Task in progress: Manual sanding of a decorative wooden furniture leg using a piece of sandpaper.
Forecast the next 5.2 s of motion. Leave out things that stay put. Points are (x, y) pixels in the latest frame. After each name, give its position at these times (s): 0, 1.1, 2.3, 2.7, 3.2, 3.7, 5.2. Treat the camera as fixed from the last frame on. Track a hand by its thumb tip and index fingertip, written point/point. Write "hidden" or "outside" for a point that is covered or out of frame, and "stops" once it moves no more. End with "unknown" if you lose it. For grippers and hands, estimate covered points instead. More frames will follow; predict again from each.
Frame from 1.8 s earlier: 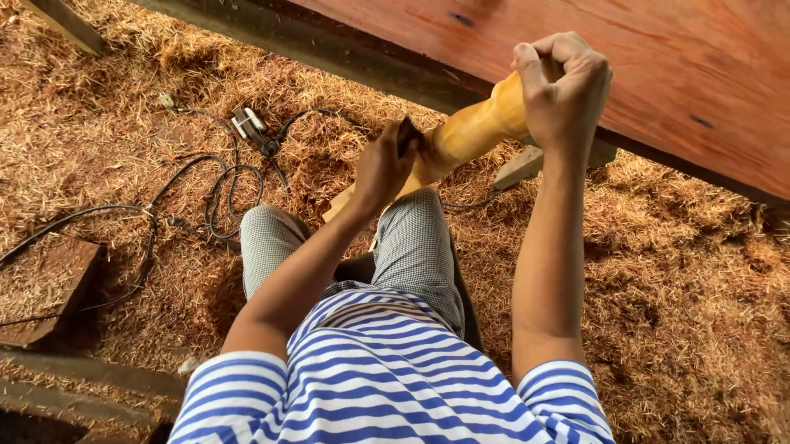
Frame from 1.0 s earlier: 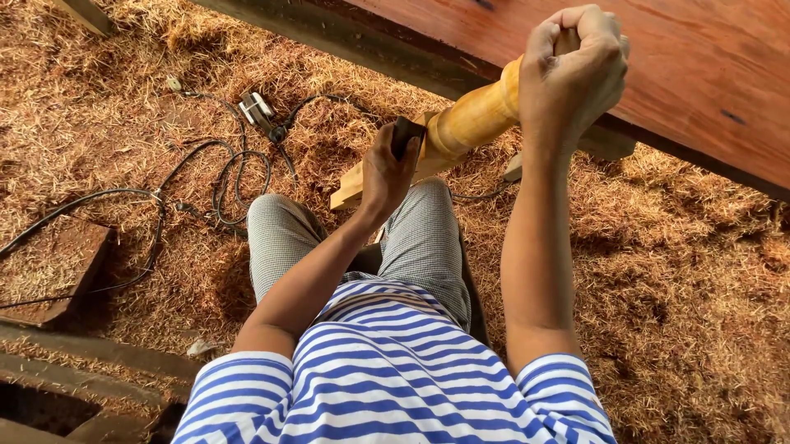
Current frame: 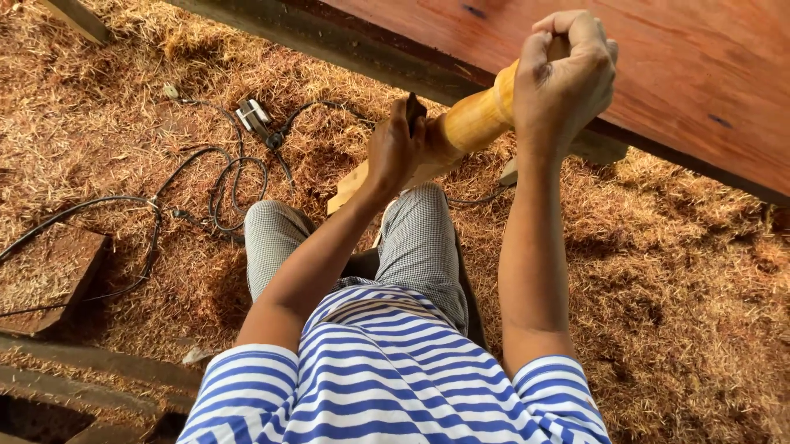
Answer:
folded dark sandpaper piece: (415, 113) (410, 132) (408, 135) (408, 133) (410, 127) (412, 121) (413, 117)
left hand: (417, 118)/(413, 109) (414, 134)/(408, 121) (412, 137)/(408, 129) (412, 137)/(408, 126) (413, 133)/(408, 126) (416, 126)/(410, 118) (418, 121)/(414, 115)
right hand: (556, 39)/(545, 35) (551, 41)/(538, 46) (552, 41)/(542, 47) (551, 46)/(540, 50) stops

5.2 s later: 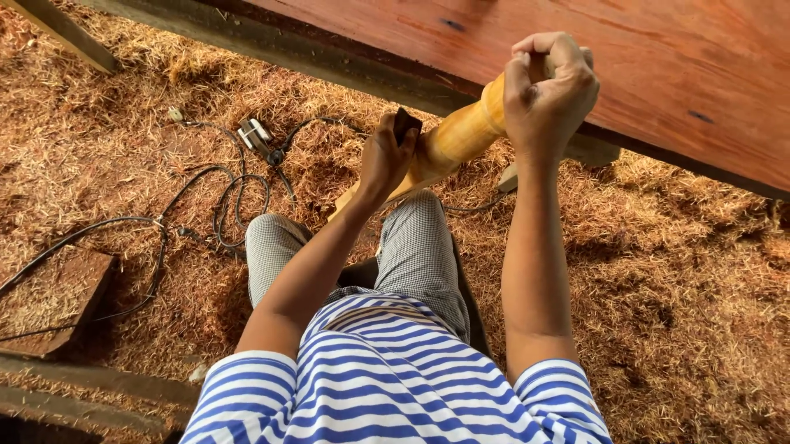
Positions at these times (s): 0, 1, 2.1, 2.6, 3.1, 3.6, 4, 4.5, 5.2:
turned yellow wooden furniture leg: (449, 142) (448, 144) (445, 148) (446, 148) (434, 156) (385, 157) (328, 182) (334, 175) (303, 195)
folded dark sandpaper piece: (406, 126) (405, 128) (400, 143) (400, 144) (390, 154) (346, 207) (319, 210) (322, 151) (296, 185)
left hand: (412, 129)/(407, 124) (411, 131)/(406, 126) (406, 141)/(401, 139) (405, 138)/(403, 139) (387, 153)/(394, 159) (345, 203)/(348, 197) (320, 209)/(309, 195) (330, 154)/(307, 138) (306, 189)/(279, 171)
right hand: (532, 55)/(523, 58) (534, 55)/(524, 62) (528, 55)/(519, 61) (528, 61)/(518, 66) (523, 67)/(512, 69) (441, 44)/(434, 53) (350, 74)/(353, 82) (355, 70)/(355, 78) (304, 100)/(299, 106)

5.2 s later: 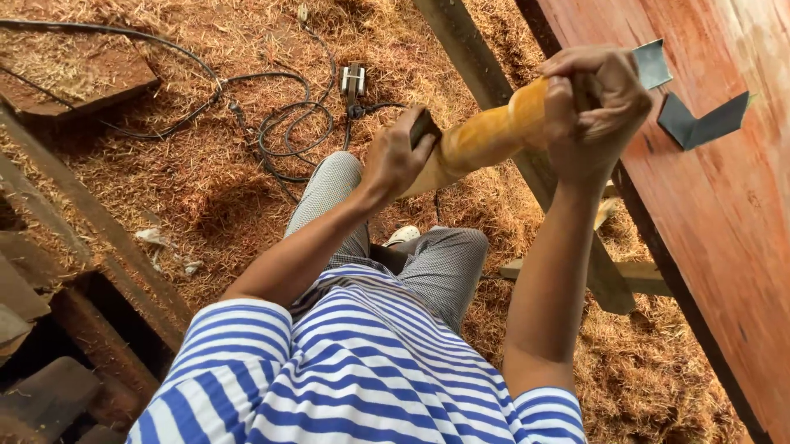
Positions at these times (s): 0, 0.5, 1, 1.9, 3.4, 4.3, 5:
turned yellow wooden furniture leg: (472, 143) (473, 136) (472, 134) (473, 134) hidden hidden (463, 127)
folded dark sandpaper piece: (423, 130) (433, 107) (431, 100) (435, 102) (414, 119) (411, 130) (417, 115)
left hand: (428, 139)/(420, 107) (439, 112)/(428, 86) (435, 103)/(427, 81) (437, 105)/(429, 80) (420, 118)/(409, 88) (417, 124)/(408, 104) (422, 110)/(413, 96)
right hand: (565, 79)/(555, 80) (566, 64)/(557, 62) (564, 50)/(550, 48) (570, 57)/(557, 49) unknown

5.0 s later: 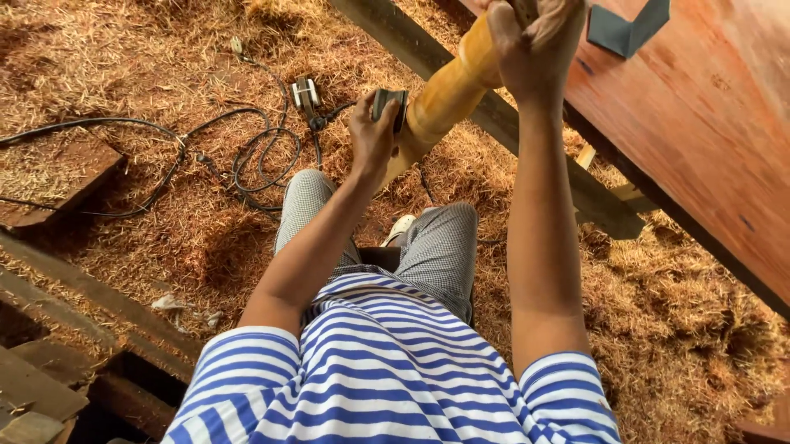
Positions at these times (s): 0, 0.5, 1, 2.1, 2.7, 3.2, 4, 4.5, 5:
turned yellow wooden furniture leg: (437, 107) (437, 110) (433, 108) (438, 111) (439, 119) (447, 127) (405, 107) hidden hidden
folded dark sandpaper piece: (390, 109) (390, 131) (383, 140) (399, 99) (393, 127) (399, 129) (366, 113) (354, 114) (397, 103)
left hand: (393, 103)/(380, 92) (395, 129)/(375, 111) (387, 137)/(371, 117) (405, 101)/(388, 80) (400, 131)/(385, 105) (406, 133)/(394, 107) (373, 108)/(351, 86) (361, 107)/(329, 84) (403, 102)/(382, 76)
right hand: outside (514, 6)/(498, 12) (513, 2)/(502, 13) (527, 11)/(507, 12) (527, 22)/(512, 23) (543, 47)/(528, 48) outside/(469, 11) unknown

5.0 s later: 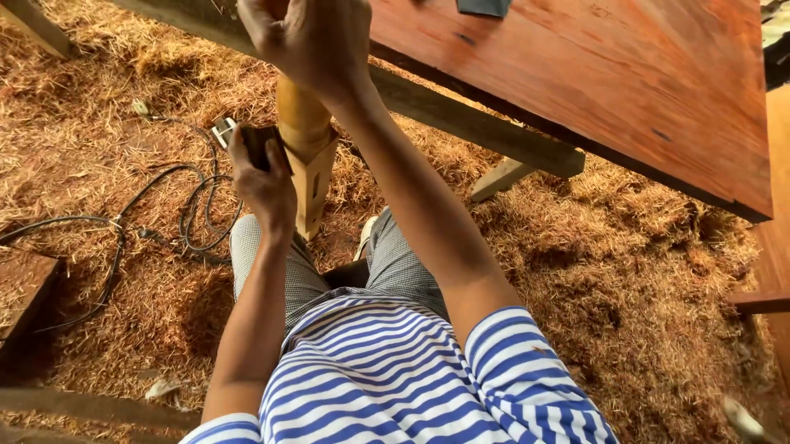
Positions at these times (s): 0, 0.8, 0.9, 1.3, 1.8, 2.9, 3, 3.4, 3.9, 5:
turned yellow wooden furniture leg: hidden (310, 147) (321, 145) (317, 159) (324, 160) (353, 159) (354, 158) (354, 160) (354, 158) (348, 159)
folded dark sandpaper piece: (264, 147) (284, 200) (285, 216) (280, 154) (285, 134) (305, 169) (308, 153) (308, 158) (313, 207) (299, 180)
left hand: (269, 144)/(236, 127) (284, 196)/(260, 180) (287, 210)/(265, 193) (287, 155)/(263, 136) (290, 138)/(271, 117) (312, 170)/(291, 146) (314, 156)/(293, 133) (316, 161)/(292, 139) (315, 210)/(294, 184) (304, 178)/(274, 156)

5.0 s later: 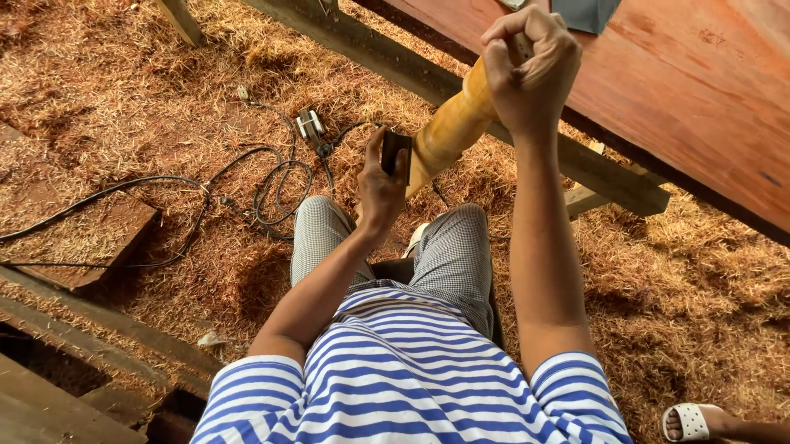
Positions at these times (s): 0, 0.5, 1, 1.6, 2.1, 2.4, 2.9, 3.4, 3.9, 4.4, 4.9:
turned yellow wooden furniture leg: (446, 134) (441, 131) (438, 132) (437, 130) (438, 130) (437, 134) (439, 132) (447, 136) (459, 148) (454, 149) (454, 151)
folded dark sandpaper piece: (396, 154) (398, 150) (395, 153) (392, 134) (393, 130) (391, 145) (394, 150) (383, 128) (401, 166) (407, 143) (408, 141)
left hand: (401, 153)/(380, 128) (401, 144)/(382, 123) (399, 150)/(380, 128) (398, 136)/(378, 116) (398, 134)/(379, 113) (397, 143)/(376, 121) (399, 149)/(378, 126) (390, 123)/(380, 112) (406, 167)/(388, 142) (412, 148)/(401, 123) (414, 145)/(401, 122)
right hand: (508, 41)/(498, 45) (495, 35)/(488, 41) (484, 35)/(477, 39) (483, 40)/(480, 42) (485, 39)/(481, 43) (488, 44)/(483, 45) (497, 43)/(490, 44) (506, 51)/(496, 54) (532, 71)/(524, 72) (519, 75)/(508, 77) (521, 76)/(512, 79)

